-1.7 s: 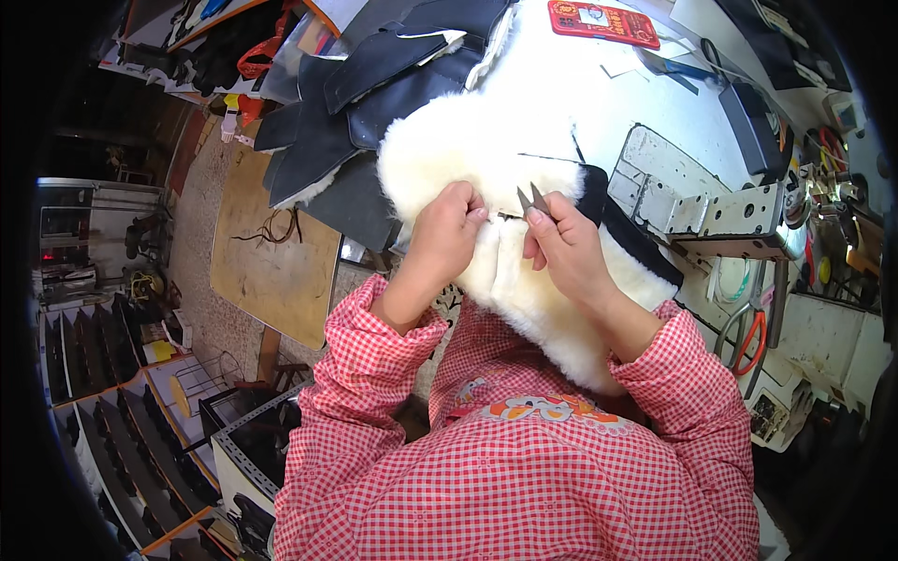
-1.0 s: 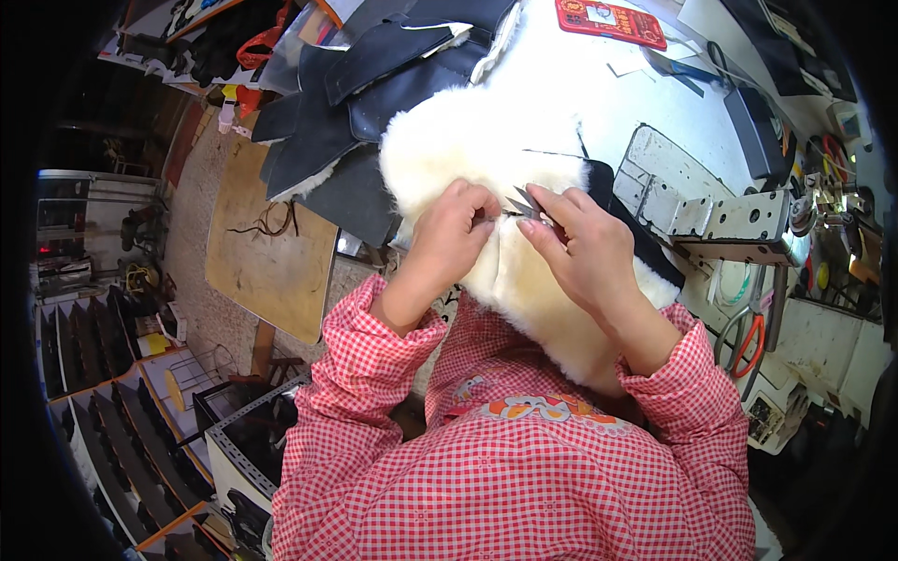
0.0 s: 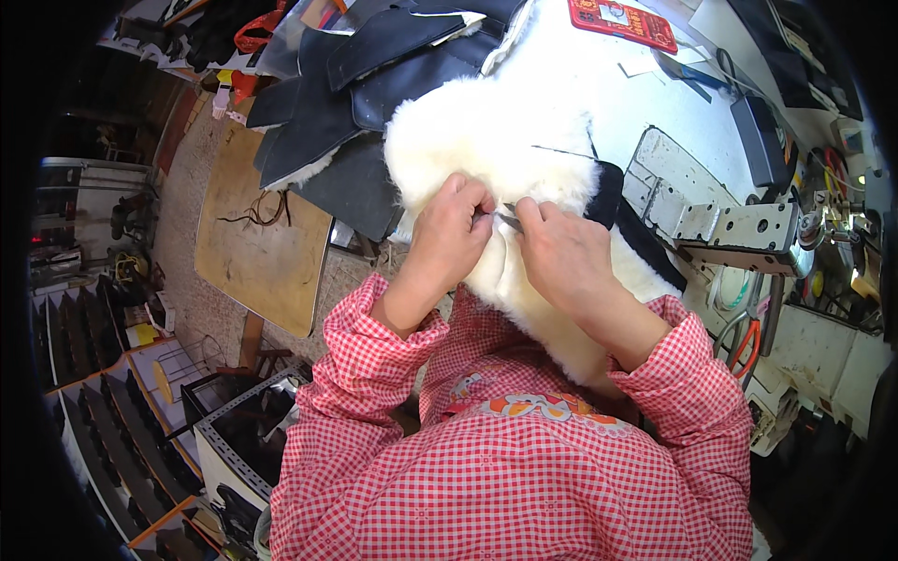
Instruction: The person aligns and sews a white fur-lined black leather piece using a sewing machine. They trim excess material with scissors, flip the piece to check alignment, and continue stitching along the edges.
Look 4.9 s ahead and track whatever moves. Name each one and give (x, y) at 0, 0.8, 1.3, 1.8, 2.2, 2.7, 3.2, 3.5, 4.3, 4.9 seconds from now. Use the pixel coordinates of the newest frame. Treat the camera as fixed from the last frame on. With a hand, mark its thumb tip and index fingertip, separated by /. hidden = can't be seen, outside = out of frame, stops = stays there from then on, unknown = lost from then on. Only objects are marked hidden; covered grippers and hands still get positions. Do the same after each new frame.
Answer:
pink thread snips: (514, 219) (539, 209) (512, 221) (506, 217) (509, 219) (511, 218) (554, 211) (551, 212) (530, 215) (509, 217)
left hand: (484, 217)/(483, 208) (498, 204)/(488, 204) (484, 197)/(479, 205) (489, 200)/(482, 205) (489, 200)/(481, 205) (485, 193)/(481, 203) (428, 313)/(417, 298) (495, 213)/(490, 207) (492, 244)/(501, 214) (481, 254)/(494, 227)
right hand: (531, 233)/(530, 225) (528, 227)/(545, 210) (518, 241)/(528, 228) (527, 234)/(523, 225) (524, 233)/(523, 220) (516, 233)/(524, 218) (540, 226)/(561, 203) (539, 228)/(558, 205) (523, 233)/(539, 214) (528, 232)/(525, 219)

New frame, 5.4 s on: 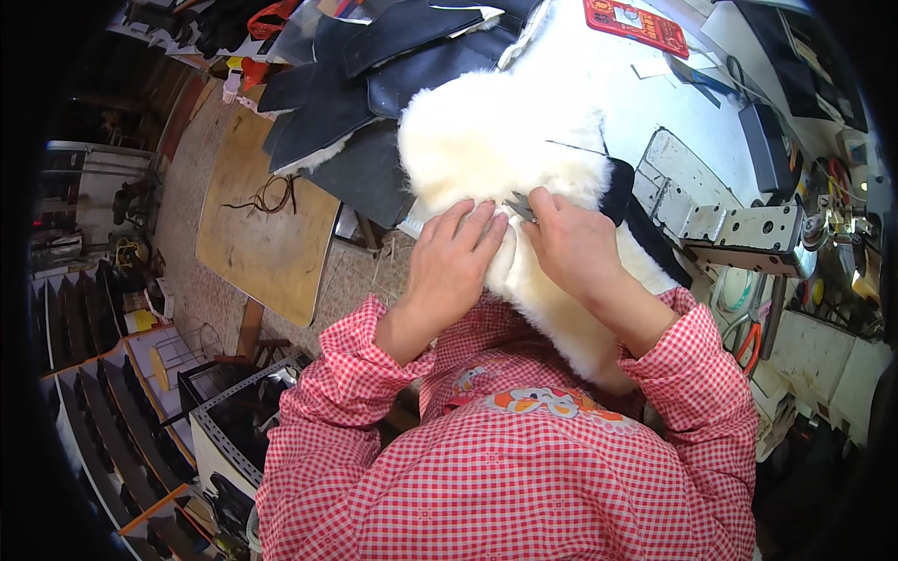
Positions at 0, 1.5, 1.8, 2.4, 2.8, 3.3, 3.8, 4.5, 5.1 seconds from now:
white fur-lined black leather piece: (515, 227) (514, 227) (514, 227) (530, 214) (533, 215) (529, 205) (529, 209) (541, 216) (602, 282)
pink thread snips: (523, 209) (515, 209) (518, 210) (615, 133) (621, 139) (621, 139) (621, 139) (660, 124) (657, 143)
left hand: (483, 249)/(500, 218) (496, 207)/(495, 202) (492, 204)/(490, 199) (471, 270)/(473, 236) (503, 269)/(496, 221) (486, 286)/(503, 257) (507, 272)/(516, 254) (504, 271)/(537, 243) (586, 340)/(603, 298)
right hand: (530, 226)/(537, 210) (537, 225)/(531, 213) (535, 225)/(535, 215) (579, 217)/(594, 164) (541, 293)/(550, 276) (599, 256)/(602, 251) (588, 266)/(595, 256) (630, 163)/(643, 126) (588, 384)/(625, 320)

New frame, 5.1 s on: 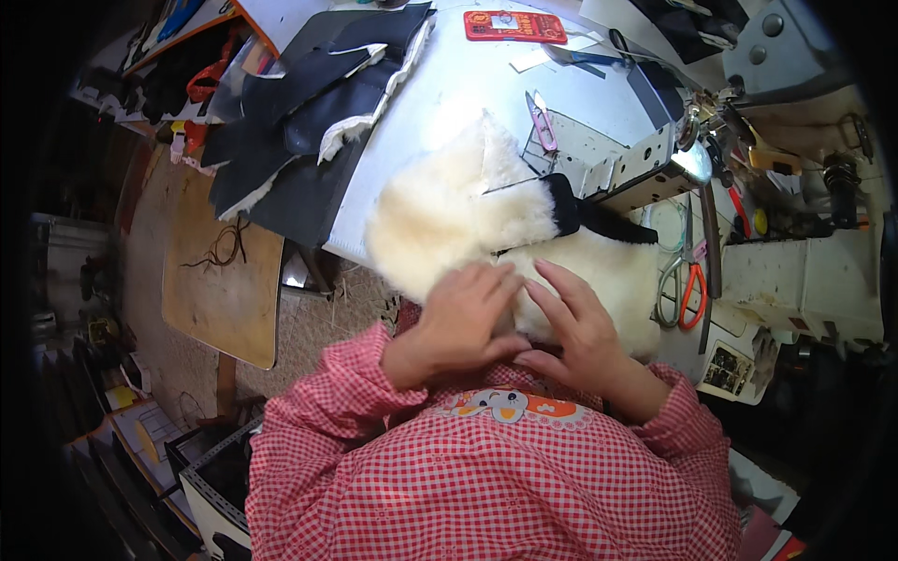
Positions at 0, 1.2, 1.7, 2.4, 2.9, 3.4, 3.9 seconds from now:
white fur-lined black leather piece: (508, 255) (487, 229) (486, 232) (484, 232) (477, 229) (491, 228) (488, 238)
left hand: (510, 315)/(516, 271) (433, 189)/(439, 164) (444, 233)/(445, 187) (422, 231)/(425, 214) (399, 211)/(415, 201) (460, 265)/(462, 241) (450, 289)/(452, 275)
right hand: (520, 354)/(534, 282) (504, 293)/(502, 282) (514, 297)/(502, 278) (492, 296)/(502, 237) (501, 261)/(493, 241) (531, 243)/(528, 227) (502, 301)/(486, 284)

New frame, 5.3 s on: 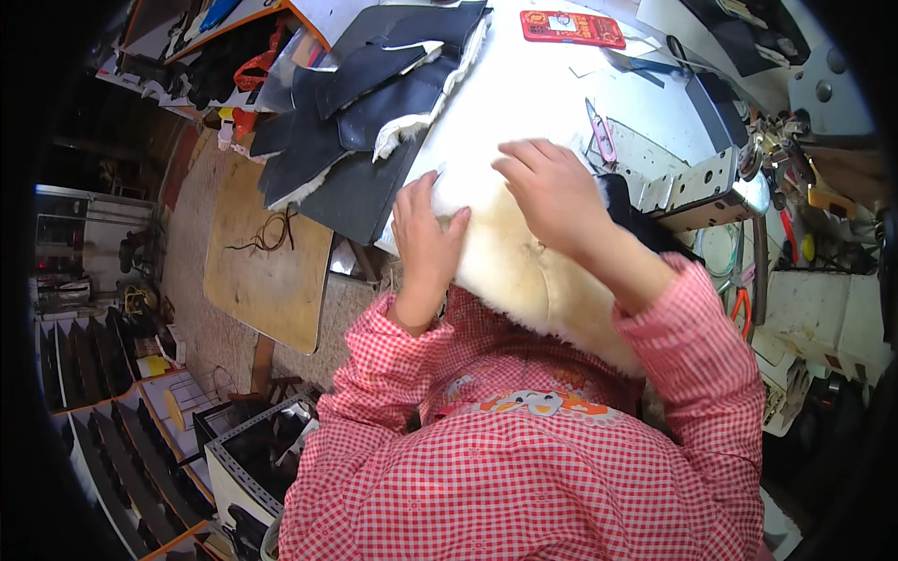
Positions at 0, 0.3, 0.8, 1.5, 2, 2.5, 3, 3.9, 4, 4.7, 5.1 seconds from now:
white fur-lined black leather piece: (544, 252) (540, 245) (538, 247) (542, 230) (544, 245) (545, 247) (546, 248) (560, 254) (560, 254) (555, 252) (554, 250)
left hand: (461, 213)/(432, 176) (460, 213)/(423, 173) (438, 208)/(428, 183) (496, 293)/(505, 250) (510, 304)/(532, 272) (513, 301)/(536, 274) (515, 313)/(537, 282) (525, 307)/(553, 289) (525, 306)/(553, 288) (526, 307)/(550, 282) (521, 305)/(549, 278)
right hand: (514, 185)/(502, 169) (497, 159)/(492, 144) (487, 161)/(476, 134) (522, 290)/(514, 247) (606, 294)/(592, 275) (600, 286)/(588, 269) (584, 315)/(571, 286) (581, 338)/(568, 303) (585, 338)/(573, 304) (570, 321)/(569, 290) (577, 316)/(577, 290)

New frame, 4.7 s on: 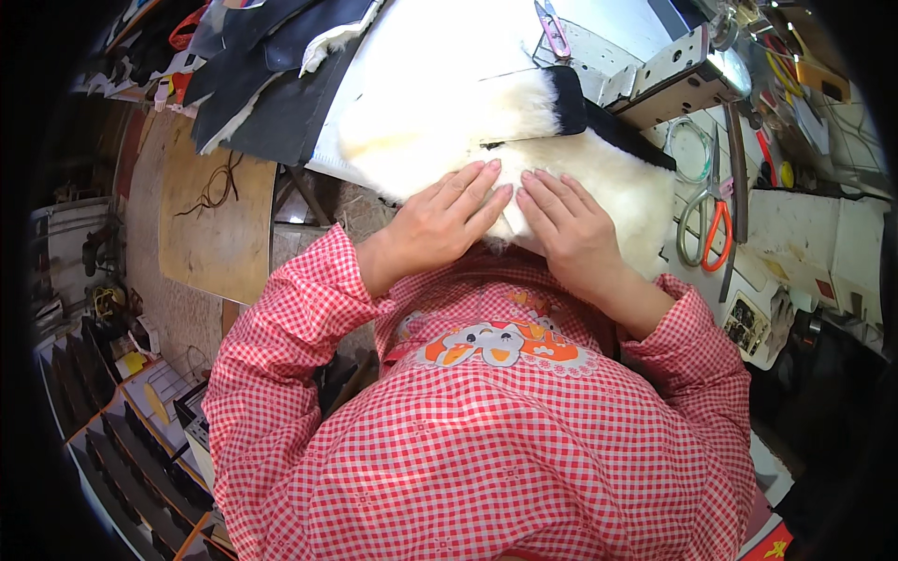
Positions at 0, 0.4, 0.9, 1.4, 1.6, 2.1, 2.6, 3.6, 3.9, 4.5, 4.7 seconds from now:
white fur-lined black leather piece: (505, 151) (504, 150) (508, 153) (517, 121) (477, 121) (464, 161) (487, 143) (521, 184) (547, 337) (612, 336) (613, 312)
left hand: (478, 217)/(501, 185) (471, 215)/(501, 181) (475, 212)/(502, 187) (475, 151)/(491, 140) (476, 97)/(477, 71) (486, 97)/(511, 74) (394, 195)/(389, 170) (475, 136)/(499, 28) (429, 390)/(499, 343) (579, 317)/(609, 257) (594, 284)/(596, 261)
right hand: (529, 229)/(524, 193) (537, 223)/(534, 192) (536, 233)/(529, 203) (539, 177)/(545, 163) (536, 126)/(534, 105) (509, 127)/(496, 117) (556, 130)/(555, 126) (569, 159)/(573, 154) (595, 368)/(597, 352) (641, 323)/(651, 308) (637, 306)/(644, 269)

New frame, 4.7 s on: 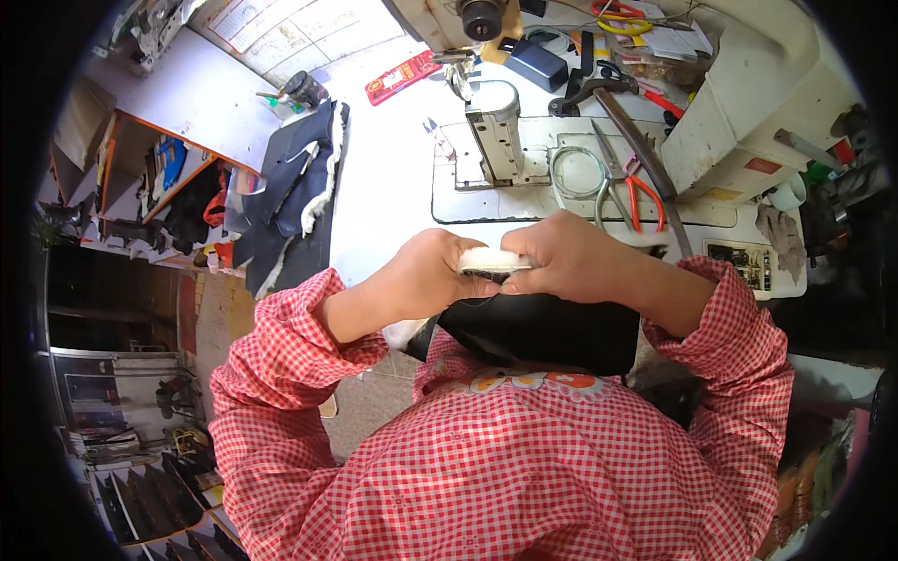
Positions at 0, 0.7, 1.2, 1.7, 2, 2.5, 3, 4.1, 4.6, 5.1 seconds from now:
white fur-lined black leather piece: (512, 309) (521, 289) (488, 300) (400, 231) stops
left hand: (489, 295)/(489, 280) (491, 279)/(491, 264) (467, 285)/(469, 263) (388, 270)/(395, 251) (410, 293)/(398, 255) (399, 283)/(400, 270) (398, 273)/(393, 270) (408, 287)/(406, 261) (403, 281)/(403, 262) (401, 273)/(397, 250)
right hand: (514, 294)/(517, 268) (543, 275)/(529, 241) (498, 273)/(488, 246) (418, 287)/(414, 277) (430, 279)/(428, 268) (441, 250)/(440, 247) (437, 250)/(436, 247) (416, 288)/(413, 278) (418, 291)/(416, 279) (410, 285)/(404, 275)

